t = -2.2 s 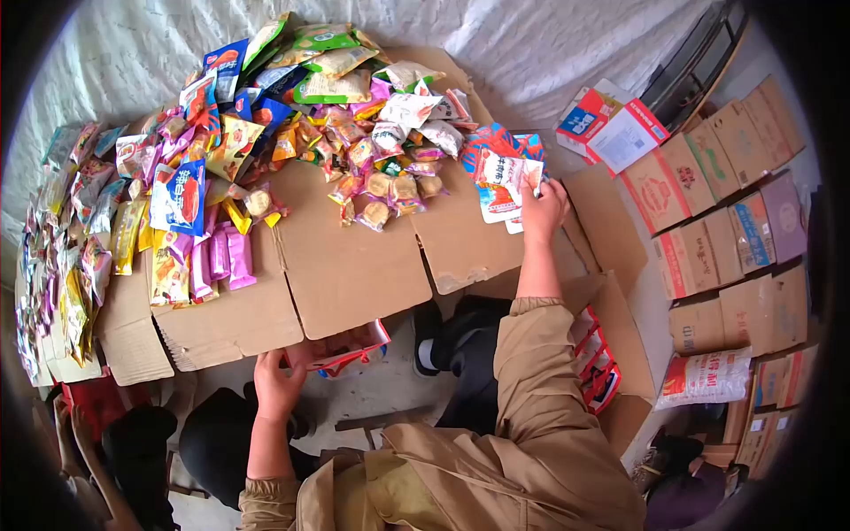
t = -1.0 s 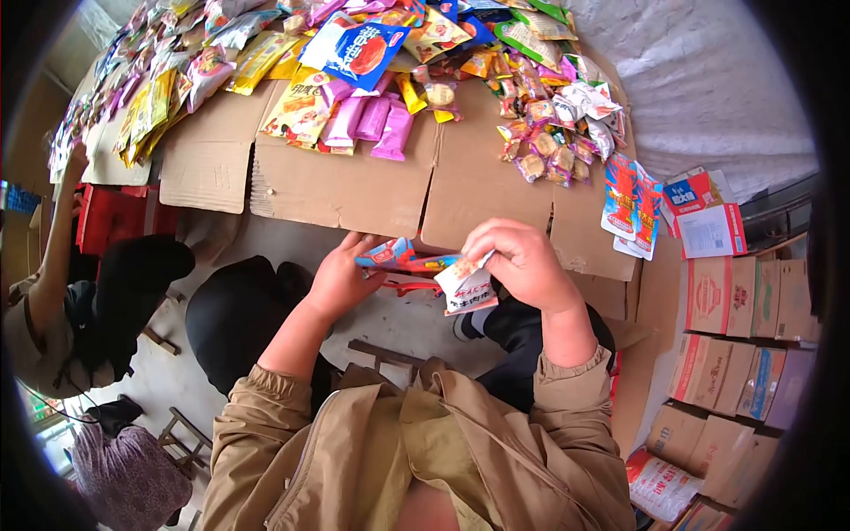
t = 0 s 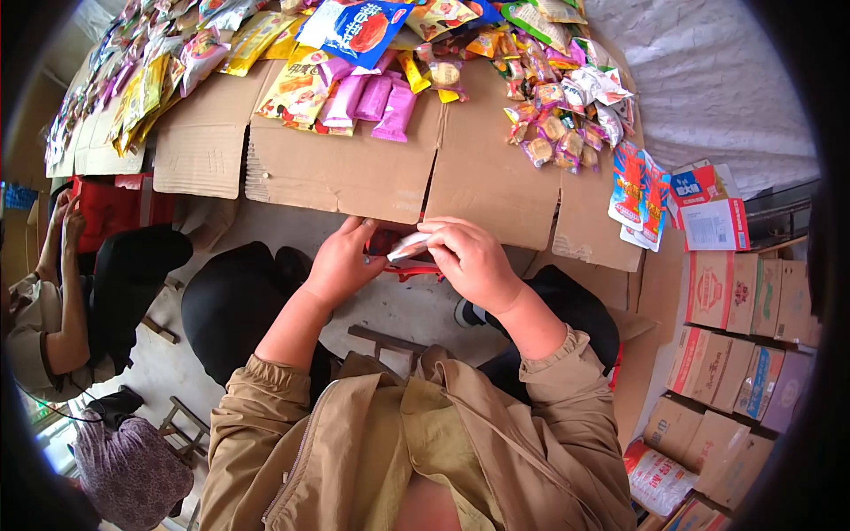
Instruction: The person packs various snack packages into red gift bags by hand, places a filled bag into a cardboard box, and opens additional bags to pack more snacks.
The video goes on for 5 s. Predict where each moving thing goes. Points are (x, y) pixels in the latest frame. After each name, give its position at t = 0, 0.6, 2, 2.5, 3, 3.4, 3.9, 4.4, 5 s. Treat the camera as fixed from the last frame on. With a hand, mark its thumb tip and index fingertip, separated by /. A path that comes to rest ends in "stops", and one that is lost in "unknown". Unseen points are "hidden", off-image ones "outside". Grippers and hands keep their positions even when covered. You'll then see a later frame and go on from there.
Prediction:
pink snack packet: (396, 110) (396, 110) (396, 110) (374, 206) hidden hidden hidden hidden hidden
left hand: (383, 261)/(382, 214) (380, 262)/(381, 215) (375, 260)/(371, 222) (374, 258)/(370, 223) (374, 256)/(370, 220) stops
right hand: (432, 245)/(431, 238) (429, 251)/(429, 246) (415, 174)/(405, 146) (401, 206)/(389, 192) (401, 220)/(389, 206) (384, 209)/(372, 192) (381, 194)/(372, 176) (448, 153)/(451, 144) (442, 151)/(445, 146)

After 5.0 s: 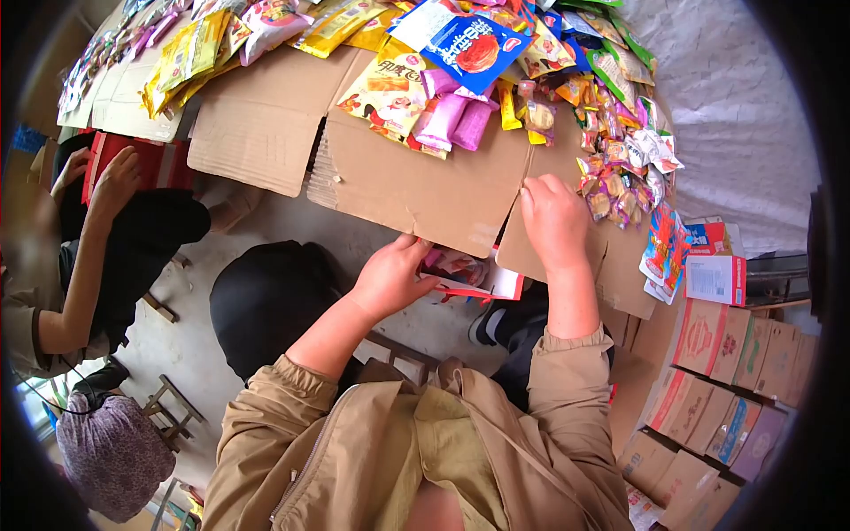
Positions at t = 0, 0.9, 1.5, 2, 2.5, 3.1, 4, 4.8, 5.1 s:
right hand: (525, 193)/(530, 189) (525, 192)/(528, 194) (525, 194)/(525, 182) (530, 192)/(532, 190) (527, 191)/(531, 193) (530, 192)/(530, 178) (525, 190)/(529, 165) stops

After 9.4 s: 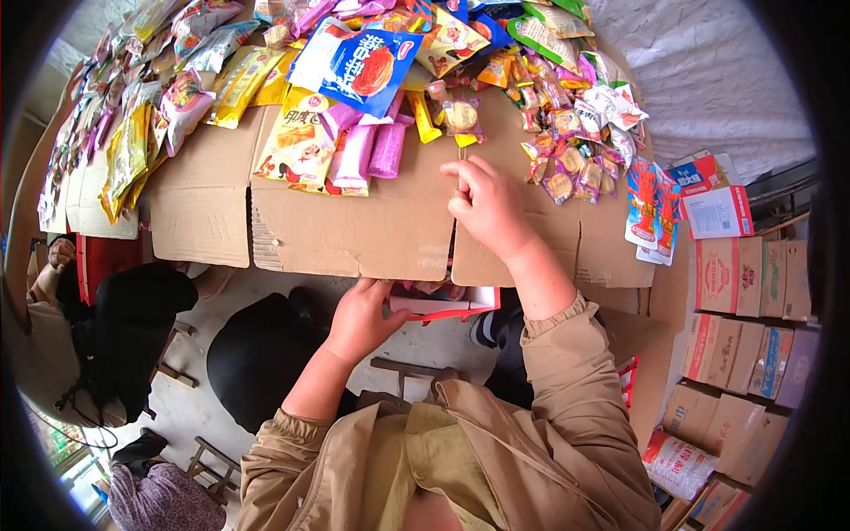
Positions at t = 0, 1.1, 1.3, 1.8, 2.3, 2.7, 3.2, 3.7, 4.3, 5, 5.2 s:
red gift bag: (442, 300) (440, 302) (444, 303) (436, 309) (425, 308) (431, 306) (428, 309) (446, 304) (439, 300) (442, 307) (442, 311)
yellow snack packet: (452, 42) (581, 104) (563, 200) (447, 312) (444, 300) (450, 302) (449, 304) (454, 296) (450, 292) (424, 321) (426, 324)
green snack packet: (545, 42) (545, 42) (545, 42) (545, 42) (545, 42) (545, 42) (545, 42) (545, 42) (545, 42) (550, 237) (522, 288)
left hand: (406, 314)/(398, 278) (405, 319)/(401, 270) (406, 326)/(399, 276) (406, 328)/(399, 276) (403, 327)/(397, 277) (404, 326)/(399, 277) (404, 328)/(397, 278) (406, 327)/(399, 275) (406, 318)/(398, 276) (405, 332)/(396, 279) (402, 333)/(393, 282)
right hand: (457, 196)/(448, 175) (587, 121)/(596, 104) (591, 234)/(601, 218) (491, 316)/(488, 314) (471, 329)/(468, 322) (473, 327)/(478, 328) (464, 318)/(463, 312) (571, 147)/(575, 119) (559, 77)/(577, 63) (610, 305)/(607, 269) (576, 351)/(577, 310)

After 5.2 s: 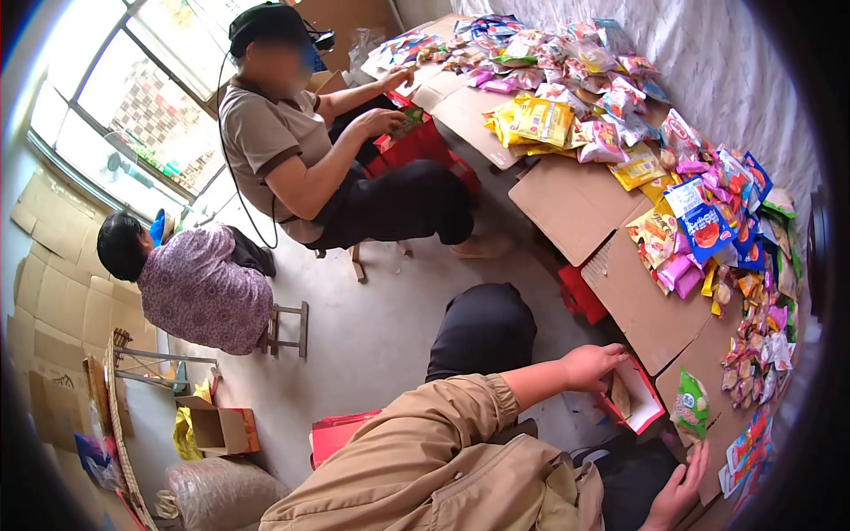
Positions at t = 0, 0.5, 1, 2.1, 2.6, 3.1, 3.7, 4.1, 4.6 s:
green snack packet: (691, 405) (674, 409) (664, 417) (672, 410) (675, 416) (670, 408) (638, 392) stops
left hand: (599, 390)/(626, 355) (596, 391)/(624, 357) (597, 389)/(626, 358) (614, 408)/(612, 402) (606, 430)/(623, 398) (600, 422)/(622, 388) (596, 402)/(605, 400) stops
right hand: (685, 463)/(700, 441) (669, 465)/(687, 445) (662, 465)/(673, 451) (669, 455)/(680, 440) (670, 463)/(683, 448) (667, 454)/(680, 439) (640, 439)/(651, 422) (626, 441)/(638, 426) (619, 440)/(634, 427)

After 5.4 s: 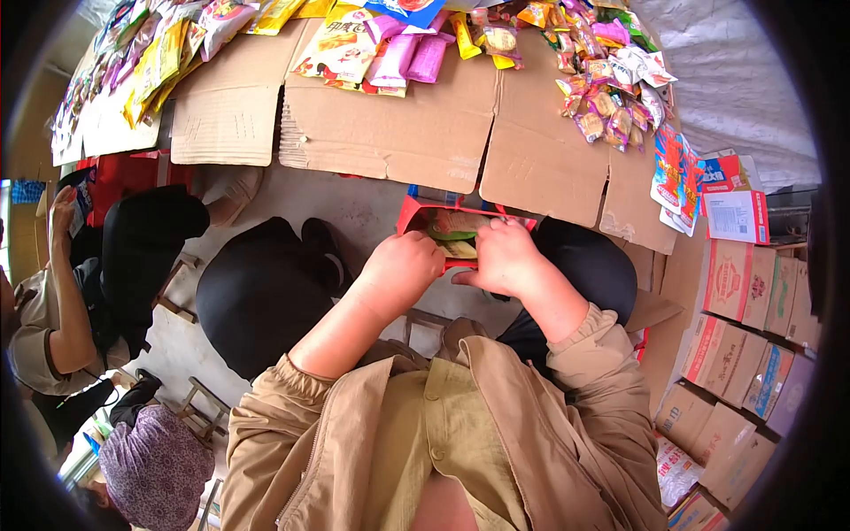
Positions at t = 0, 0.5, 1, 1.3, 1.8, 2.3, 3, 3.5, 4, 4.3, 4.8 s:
left hand: (423, 271)/(426, 265) (426, 266)/(430, 260) (425, 261)/(429, 255) (428, 260)/(428, 252) (427, 253)/(423, 242) (413, 248)/(413, 238) (403, 245)/(418, 229) (403, 242)/(409, 235) (403, 240)/(410, 231) (406, 239)/(415, 226) (405, 243)/(409, 236)
right hand: (455, 284)/(489, 249) (456, 271)/(485, 252) (461, 272)/(486, 255) (467, 274)/(486, 253) (467, 275)/(476, 249) (463, 274)/(470, 251) (469, 272)/(482, 258) (472, 273)/(484, 258) (471, 271)/(483, 255) (463, 268)/(475, 246) (468, 273)/(481, 252)

